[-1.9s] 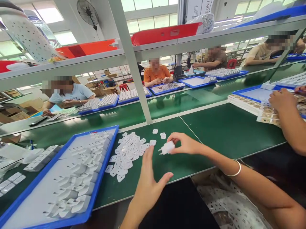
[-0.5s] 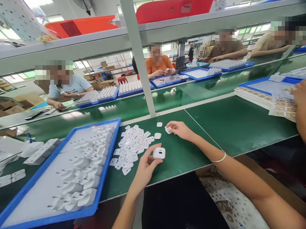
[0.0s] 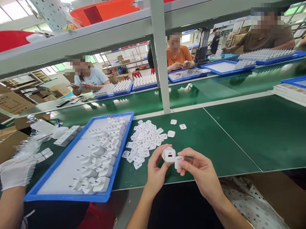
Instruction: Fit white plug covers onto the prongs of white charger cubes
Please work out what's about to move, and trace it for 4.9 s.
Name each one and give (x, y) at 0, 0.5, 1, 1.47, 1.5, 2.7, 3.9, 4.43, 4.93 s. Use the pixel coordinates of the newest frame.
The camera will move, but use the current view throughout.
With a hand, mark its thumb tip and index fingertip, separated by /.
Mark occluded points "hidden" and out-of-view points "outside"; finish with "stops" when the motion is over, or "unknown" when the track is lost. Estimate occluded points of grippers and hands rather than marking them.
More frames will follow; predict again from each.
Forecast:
white charger cube: (169, 155) (169, 158) (170, 158) (170, 159) (170, 159) (172, 159) (167, 164) (111, 171) (74, 188)
white square plug cover: (179, 162) (174, 155) (173, 156) (174, 157) (174, 157) (176, 157) (167, 164) hidden hidden
left hand: (171, 159)/(167, 147) (174, 165)/(172, 150) (176, 164)/(175, 151) (177, 165)/(176, 151) (177, 165)/(176, 152) (178, 166)/(178, 152) (175, 169)/(173, 160) (116, 175)/(112, 157) (68, 201)/(82, 183)
right hand: (178, 162)/(178, 156) (176, 156)/(173, 152) (174, 157)/(175, 155) (174, 158)/(174, 156) (174, 158)/(174, 156) (176, 159)/(174, 155) (181, 147)/(178, 153) (190, 161)/(186, 159) (188, 165)/(184, 161)

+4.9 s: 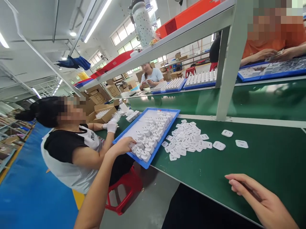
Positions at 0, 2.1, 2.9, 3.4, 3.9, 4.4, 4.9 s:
smartphone in a pale pink case: hidden hidden hidden (115, 19) outside outside outside
right hand: (233, 184)/(227, 178) (227, 152)/(222, 157) unknown

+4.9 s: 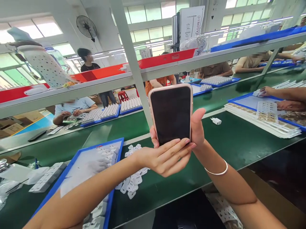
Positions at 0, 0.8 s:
right hand: (202, 106)/(156, 134) (199, 104)/(150, 126)

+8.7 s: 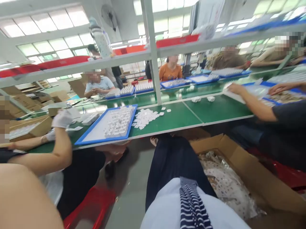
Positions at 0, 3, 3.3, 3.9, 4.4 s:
pair of white charger cubes: (196, 99) (191, 91) (192, 96) (163, 114) (159, 115)

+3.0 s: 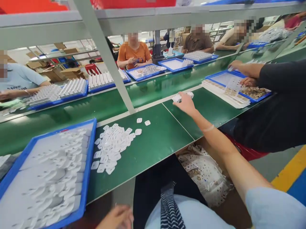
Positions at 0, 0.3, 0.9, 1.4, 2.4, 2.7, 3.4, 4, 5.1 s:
pair of white charger cubes: (177, 98) (176, 100) (145, 148) (139, 152) (125, 162) (121, 160) (138, 126) (141, 132) (141, 130)
white square plug cover: hidden hidden hidden hidden (141, 122) (141, 122) (145, 119) (147, 123) (146, 124)
left hand: (132, 203)/(133, 212) (117, 202)/(124, 199) (121, 201)/(120, 191) (142, 164)/(144, 152) (132, 163)/(129, 153) (130, 160)/(126, 151) (147, 131)/(145, 123) (149, 136)/(148, 127) (146, 133)/(144, 124)
right hand: (174, 106)/(177, 100) (175, 104)/(182, 97) (150, 153)/(153, 139) (145, 165)/(139, 155) (141, 124)/(141, 122) (141, 124)/(141, 122) (147, 122)/(145, 121) (148, 124)/(147, 124) (147, 126)/(145, 122)

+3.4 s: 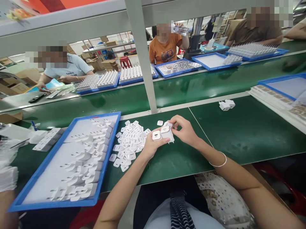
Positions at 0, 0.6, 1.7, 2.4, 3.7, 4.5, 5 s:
pair of white charger cubes: (162, 134) (163, 141) stops
white square plug cover: (169, 125) (171, 129) (170, 132) (167, 137) (168, 137) (169, 140) (168, 137)
white square plug cover: hidden hidden hidden hidden (164, 130) (166, 130) (166, 138)
left hand: (169, 140)/(168, 129) (170, 145)/(170, 135) (167, 141)/(167, 131) (166, 141)/(167, 132) (169, 142)/(169, 132) (172, 147)/(171, 135) (169, 141)/(168, 132)
right hand: (170, 128)/(168, 126) (171, 131)/(170, 131) (170, 134)/(169, 129) (168, 139)/(167, 132) (166, 139)/(172, 134) (168, 131)/(171, 132) (167, 137)/(171, 138)

